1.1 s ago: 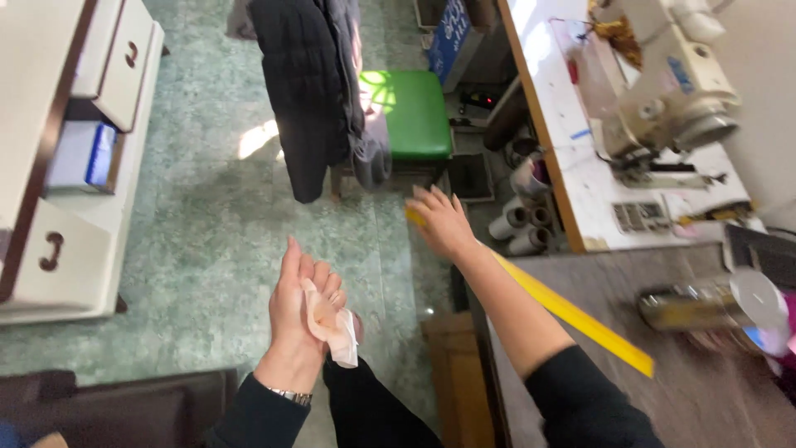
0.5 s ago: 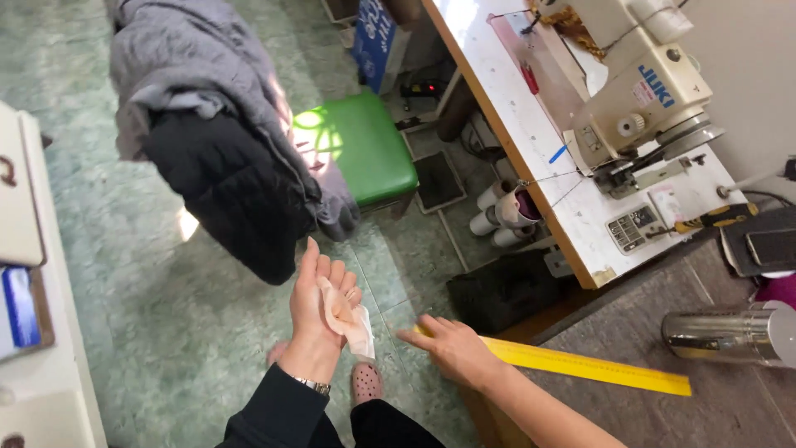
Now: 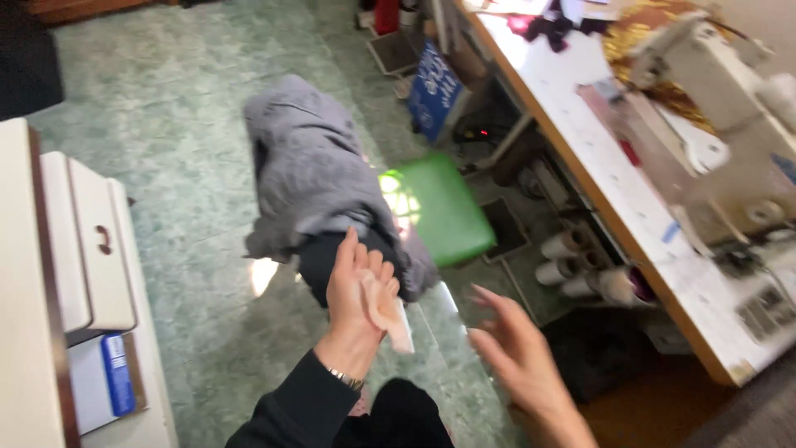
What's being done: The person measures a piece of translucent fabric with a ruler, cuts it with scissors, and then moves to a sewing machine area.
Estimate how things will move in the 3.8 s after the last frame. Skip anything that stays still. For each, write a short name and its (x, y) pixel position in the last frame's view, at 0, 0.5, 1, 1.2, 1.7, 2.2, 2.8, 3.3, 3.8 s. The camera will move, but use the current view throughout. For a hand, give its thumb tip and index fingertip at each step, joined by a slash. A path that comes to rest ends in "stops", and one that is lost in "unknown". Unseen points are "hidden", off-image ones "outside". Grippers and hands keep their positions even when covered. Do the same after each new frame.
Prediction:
crumpled pale peach translucent fabric scraps: (386, 309) (257, 119) outside outside outside outside (450, 51) hidden hidden
left hand: (353, 226)/(349, 276) (241, 65)/(243, 108) outside outside outside outside outside outside outside
right hand: (472, 336)/(476, 296) (262, 112)/(269, 108) outside outside outside outside (451, 51)/(452, 57) (461, 66)/(462, 71) (466, 77)/(478, 79)

